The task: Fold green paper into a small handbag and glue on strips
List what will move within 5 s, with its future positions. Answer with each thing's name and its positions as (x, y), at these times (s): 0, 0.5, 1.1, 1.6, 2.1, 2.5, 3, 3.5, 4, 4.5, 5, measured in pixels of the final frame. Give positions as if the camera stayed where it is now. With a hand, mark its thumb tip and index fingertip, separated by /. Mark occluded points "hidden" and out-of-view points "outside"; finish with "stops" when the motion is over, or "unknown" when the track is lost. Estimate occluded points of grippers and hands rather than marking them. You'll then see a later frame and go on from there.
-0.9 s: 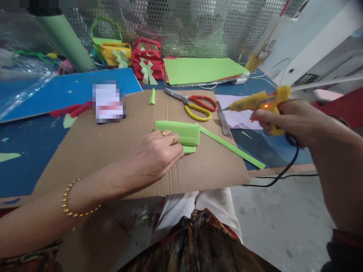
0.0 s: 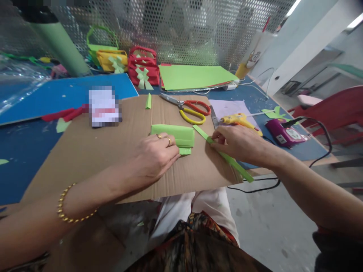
long green paper strip: (223, 153) (230, 149) (219, 163) (220, 154) (216, 151) (216, 153) (214, 152) (214, 152) (214, 152) (213, 152) (218, 150)
left hand: (179, 152)/(174, 159) (179, 152)/(174, 159) (180, 152)/(174, 156) (181, 152)/(173, 158) (180, 153)/(172, 159) (178, 153)/(170, 160) (179, 153)/(172, 159) (177, 152)/(180, 154) (178, 152)/(179, 155) stops
right hand: (214, 143)/(215, 143) (231, 135)/(230, 139) (221, 165)/(217, 165) (224, 154)/(221, 156) (214, 148)/(212, 152) (214, 148)/(211, 153) (211, 147)/(207, 151) (210, 147)/(206, 151) (210, 148)/(206, 151) (209, 147)/(206, 152) (212, 144)/(212, 149)

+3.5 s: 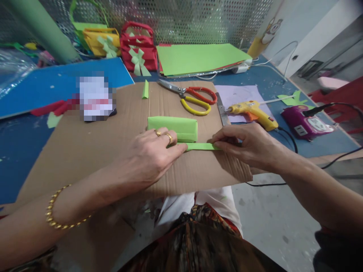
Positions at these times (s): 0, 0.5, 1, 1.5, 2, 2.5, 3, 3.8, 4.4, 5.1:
left hand: (178, 148)/(181, 149) (179, 148)/(180, 150) (180, 149)/(179, 152) (181, 150)/(178, 152) (181, 150)/(178, 152) (180, 150)/(179, 151) (179, 150)/(180, 152) (178, 151)/(184, 148) (183, 149)/(178, 149) (182, 150)/(174, 153)
right hand: (215, 142)/(211, 146) (215, 142)/(210, 146) (214, 141)/(210, 146) (217, 138)/(217, 143) (199, 151)/(199, 153) (196, 150)/(198, 153) (197, 150)/(201, 154) (205, 203)/(195, 191) (208, 143)/(210, 144) (207, 143)/(214, 146)

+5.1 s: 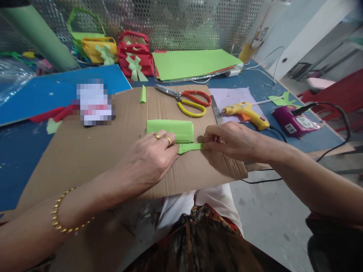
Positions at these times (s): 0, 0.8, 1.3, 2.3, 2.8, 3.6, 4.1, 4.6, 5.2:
long green paper strip: (213, 146) (224, 136) (224, 140) (225, 140) (226, 139) (225, 141) (220, 145) stops
right hand: (203, 144)/(210, 146) (218, 135)/(221, 140) (207, 148)/(208, 153) (209, 147)/(204, 151) (206, 148)/(205, 152) (209, 149)/(202, 150) (200, 151)/(196, 152) (195, 153)/(192, 152) (229, 123)/(223, 128)

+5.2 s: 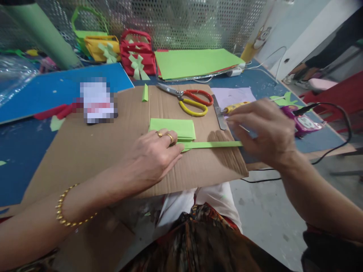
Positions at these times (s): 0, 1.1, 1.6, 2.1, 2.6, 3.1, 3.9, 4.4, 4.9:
yellow hot glue gun: (240, 108) (246, 110) (274, 88) (250, 110) (224, 136) (222, 135) (224, 139) (228, 137) (232, 135)
left hand: (182, 152)/(178, 151) (183, 151)/(175, 153) (182, 151)/(176, 153) (179, 148)/(174, 154) (177, 149)/(173, 155) stops
right hand: (231, 123)/(225, 127) (249, 117)/(254, 121) (262, 98)/(271, 103) unknown

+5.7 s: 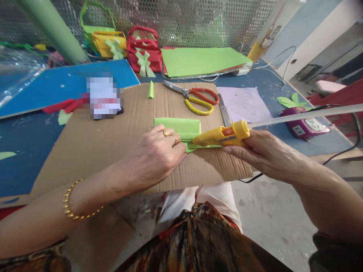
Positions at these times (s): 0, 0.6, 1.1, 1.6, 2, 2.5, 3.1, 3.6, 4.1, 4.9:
yellow hot glue gun: (229, 135) (228, 135) (229, 137) (232, 137) (227, 136) (233, 138) (233, 138) (230, 139) (237, 140) (230, 139)
right hand: (222, 148)/(236, 154) (221, 147)/(238, 154) (223, 149)/(230, 154) (224, 148)/(235, 156) (221, 149)/(230, 153) (226, 151)/(239, 158) (227, 151)/(237, 157) (224, 152)/(236, 157) (230, 153)/(239, 158) (222, 151)/(235, 155)

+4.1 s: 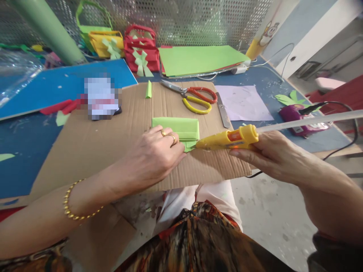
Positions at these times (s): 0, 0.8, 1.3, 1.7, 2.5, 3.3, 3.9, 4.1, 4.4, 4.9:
yellow hot glue gun: (234, 138) (227, 138) (226, 136) (243, 134) (237, 137) (235, 136) (236, 140) (239, 139) (235, 140) (282, 143)
left hand: (184, 149)/(174, 155) (184, 149)/(173, 155) (184, 148)/(174, 154) (185, 150)/(174, 154) (190, 157)/(175, 154) (189, 157)/(175, 155) (189, 156)/(176, 155) (189, 156)/(176, 154) (189, 156)/(177, 155) (185, 150)/(178, 150)
right hand: (228, 151)/(237, 156) (219, 149)/(233, 154) (218, 148)/(239, 153) (235, 148)/(242, 153) (230, 149)/(240, 156) (229, 146)/(252, 155) (231, 150)/(250, 160) (232, 148)/(248, 159) (229, 150)/(253, 161) (267, 152)/(282, 170)

